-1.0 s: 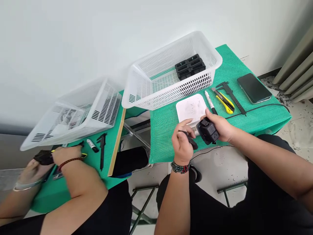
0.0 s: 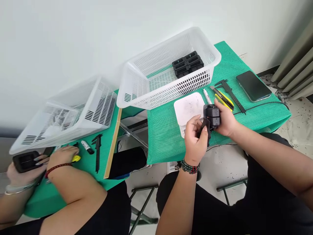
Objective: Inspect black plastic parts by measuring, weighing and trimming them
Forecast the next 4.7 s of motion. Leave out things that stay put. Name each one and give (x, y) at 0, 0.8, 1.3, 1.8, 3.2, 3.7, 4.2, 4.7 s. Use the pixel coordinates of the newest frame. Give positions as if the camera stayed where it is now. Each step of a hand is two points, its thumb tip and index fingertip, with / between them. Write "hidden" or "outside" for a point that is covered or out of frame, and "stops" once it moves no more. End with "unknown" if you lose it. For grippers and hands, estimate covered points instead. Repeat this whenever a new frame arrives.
black plastic part: (212, 117) (209, 118) (212, 127) (208, 130) (208, 131) (217, 118) (217, 117) (225, 104)
black cloth strip: (205, 129) (201, 125) (206, 132) (206, 138) (196, 124) (207, 118) (207, 116) (215, 125)
left hand: (207, 126)/(200, 117) (203, 123)/(206, 130) (202, 127)/(208, 136) (201, 133)/(209, 142) (198, 127)/(204, 128) (208, 121)/(212, 128) (209, 120)/(211, 131) (218, 129)/(219, 134)
right hand: (213, 94)/(210, 109) (212, 104)/(212, 104) (211, 109)/(208, 122) (209, 112)/(206, 124) (207, 116)/(208, 124) unknown

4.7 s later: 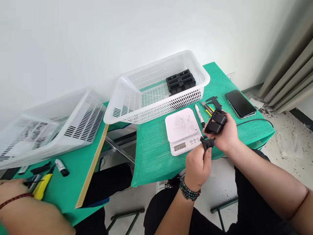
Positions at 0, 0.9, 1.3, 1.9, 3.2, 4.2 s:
black plastic part: (216, 122) (210, 145) (198, 146) (247, 213) outside (247, 224)
black cloth strip: (207, 143) (190, 151) (194, 164) (228, 205) (195, 222) (183, 228)
left hand: (209, 148)/(211, 152) (186, 160)/(195, 156) (187, 169)/(190, 171) (243, 206)/(232, 198) (195, 225)/(224, 205) (206, 214)/(208, 198)
right hand: (220, 111)/(219, 119) (209, 124)/(208, 138) (199, 132)/(197, 139) (231, 204)/(222, 192) outside/(221, 224) (244, 207)/(238, 208)

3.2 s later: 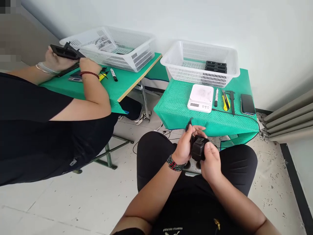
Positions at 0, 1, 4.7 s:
black plastic part: (199, 148) (210, 150) hidden
black cloth strip: (189, 126) (176, 134) (226, 134)
left hand: (191, 123)/(205, 131) (193, 132)/(195, 133) (210, 119)/(212, 113)
right hand: (206, 140)/(198, 139) (214, 140)/(208, 146) (226, 81)/(226, 76)

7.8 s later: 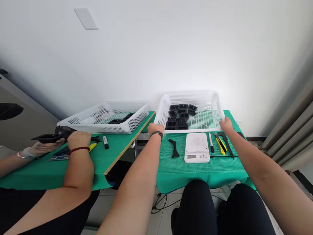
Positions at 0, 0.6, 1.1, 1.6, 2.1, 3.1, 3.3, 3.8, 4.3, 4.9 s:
white plastic basket: (189, 113) (202, 115) (210, 111) (204, 121) (199, 116) (195, 116) (196, 116) (195, 117) (195, 116) (198, 115)
left hand: (161, 124)/(157, 124) (159, 123)/(158, 124) (168, 133)/(168, 134) (159, 142)/(155, 136) (163, 114)/(164, 117) unknown
right hand: (221, 123)/(220, 122) (243, 125)/(245, 123) (256, 90)/(259, 91) (248, 100)/(254, 95) unknown

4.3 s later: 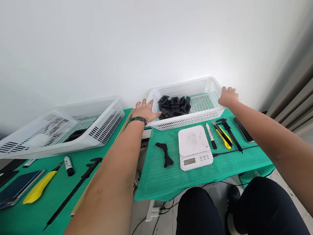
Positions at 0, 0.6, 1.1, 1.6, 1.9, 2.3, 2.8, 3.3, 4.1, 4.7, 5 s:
white plastic basket: (184, 103) (188, 100) (190, 100) (186, 105) (182, 106) (186, 105) stops
black plastic part: hidden hidden hidden hidden hidden (185, 107) (180, 99) (178, 98) (172, 93) (158, 85) (158, 127)
left hand: (161, 111)/(151, 100) (165, 111)/(156, 100) (165, 110)/(157, 99) (177, 100)/(173, 96) (188, 109)/(183, 110) (182, 104)/(180, 106) (179, 96)/(178, 100) (177, 96)/(176, 98) (171, 92)/(171, 94) (168, 89)/(166, 81) (179, 131)/(175, 120)
right hand: (220, 101)/(223, 91) (217, 100)/(222, 86) (215, 100)/(220, 83) (217, 98)/(218, 85) (217, 100)/(217, 85) (217, 99)/(218, 84) (216, 99)/(218, 84) (216, 95)/(218, 83) (217, 95)/(218, 83) (210, 85)/(212, 80) (185, 76)/(184, 68)

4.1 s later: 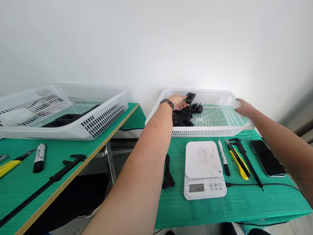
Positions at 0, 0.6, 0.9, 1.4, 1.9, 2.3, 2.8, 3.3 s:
white plastic basket: (200, 113) (204, 114) (209, 116) stops
black plastic part: (189, 99) (190, 87) (219, 151) outside (255, 219) (214, 161) (212, 157) (211, 157)
left hand: (189, 97)/(187, 99) (201, 94)/(199, 85) (253, 164)/(242, 143) outside (234, 224)/(224, 219) (205, 170)/(203, 168) (208, 165)/(204, 157) (207, 160)/(204, 154)
right hand: (235, 110)/(237, 99) (234, 99)/(236, 94) (258, 82)/(246, 73) unknown

